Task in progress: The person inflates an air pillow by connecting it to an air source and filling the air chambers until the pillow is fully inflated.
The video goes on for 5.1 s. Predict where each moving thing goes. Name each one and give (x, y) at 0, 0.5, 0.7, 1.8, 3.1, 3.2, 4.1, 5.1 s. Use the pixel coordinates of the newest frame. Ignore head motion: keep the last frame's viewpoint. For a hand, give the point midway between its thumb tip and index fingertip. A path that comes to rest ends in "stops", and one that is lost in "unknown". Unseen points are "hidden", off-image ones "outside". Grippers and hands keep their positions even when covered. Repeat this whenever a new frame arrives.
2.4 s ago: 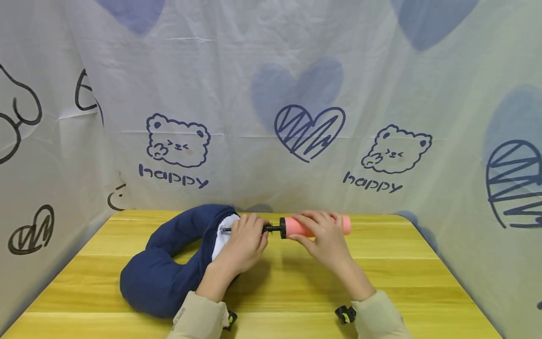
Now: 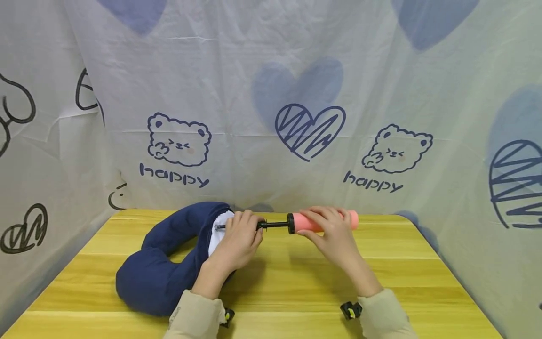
right hand: (297, 219) (309, 215) (297, 219) (289, 223) (285, 224) (284, 224) (293, 221) (291, 222)

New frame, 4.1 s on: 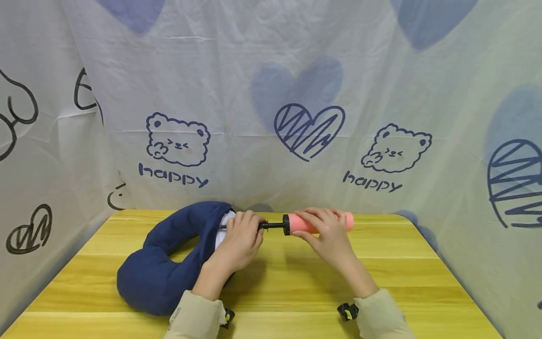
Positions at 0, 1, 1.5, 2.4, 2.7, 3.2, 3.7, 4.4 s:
pink and black hand pump: (293, 223) (293, 225) (287, 228) (301, 220) (304, 218) (289, 226) (288, 227) (296, 221)
right hand: (293, 221) (291, 222) (283, 225) (305, 217) (307, 215) (284, 223) (284, 224) (298, 218)

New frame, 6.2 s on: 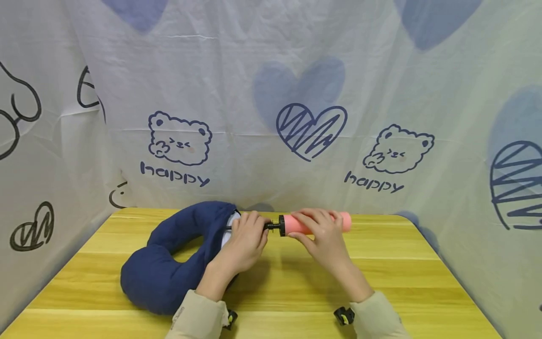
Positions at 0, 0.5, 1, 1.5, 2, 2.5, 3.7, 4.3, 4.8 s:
right hand: (288, 222) (305, 216) (303, 217) (285, 223) (285, 224) (294, 220) (291, 222) (284, 224) (291, 222)

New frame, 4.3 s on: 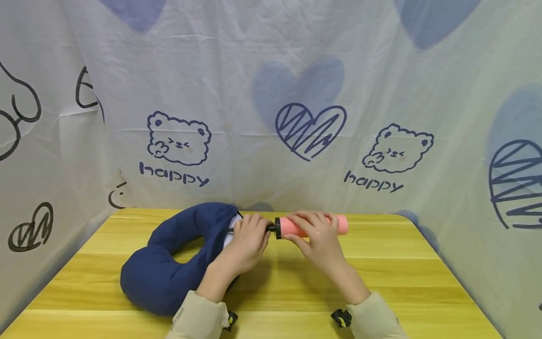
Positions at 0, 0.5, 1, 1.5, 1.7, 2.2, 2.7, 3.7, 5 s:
navy U-shaped air pillow: (180, 267) (176, 266) (169, 264) (164, 263) (172, 264) (178, 266) (178, 265) (163, 262) (180, 263)
pink and black hand pump: (288, 227) (292, 224) (304, 218) (308, 216) (294, 223) (287, 228) (290, 226) (307, 217) (289, 225)
left hand: (269, 227) (265, 223) (255, 218) (252, 217) (261, 222) (269, 227) (267, 224) (250, 217) (268, 223)
right hand: (284, 223) (291, 221) (309, 215) (312, 213) (297, 219) (282, 225) (286, 223) (312, 214) (286, 222)

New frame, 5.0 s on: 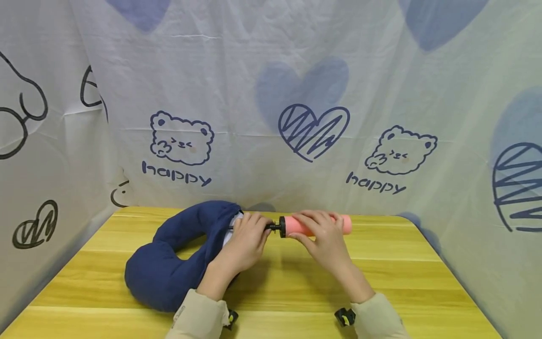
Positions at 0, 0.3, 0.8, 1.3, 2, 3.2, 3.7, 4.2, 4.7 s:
navy U-shaped air pillow: (183, 264) (180, 262) (170, 260) (178, 262) (184, 263) (167, 262) (181, 265) stops
pink and black hand pump: (292, 226) (296, 223) (305, 219) (295, 225) (291, 226) (312, 218) (291, 229) (290, 229) (295, 225)
left hand: (271, 224) (266, 221) (255, 218) (265, 223) (271, 225) (253, 218) (269, 225) (271, 225) (265, 222)
right hand: (289, 223) (295, 220) (310, 216) (296, 221) (286, 223) (318, 215) (287, 225) (285, 225) (294, 222)

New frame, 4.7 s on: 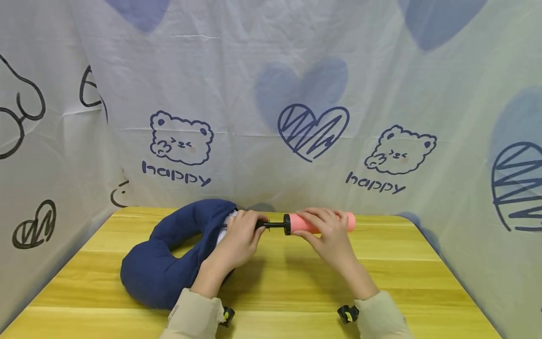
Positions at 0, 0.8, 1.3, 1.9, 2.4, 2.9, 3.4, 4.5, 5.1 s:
navy U-shaped air pillow: (179, 262) (166, 259) (180, 263) (185, 264) (191, 264) (193, 254) (199, 252) stops
pink and black hand pump: (294, 224) (307, 217) (291, 228) (291, 234) (297, 241) (300, 242) (304, 241) (305, 226) (327, 216)
left hand: (265, 221) (250, 216) (267, 224) (274, 230) (274, 234) (248, 230) (244, 228) (243, 234) (239, 231)
right hand: (293, 222) (312, 215) (287, 224) (281, 230) (279, 234) (280, 237) (285, 234) (286, 225) (310, 215)

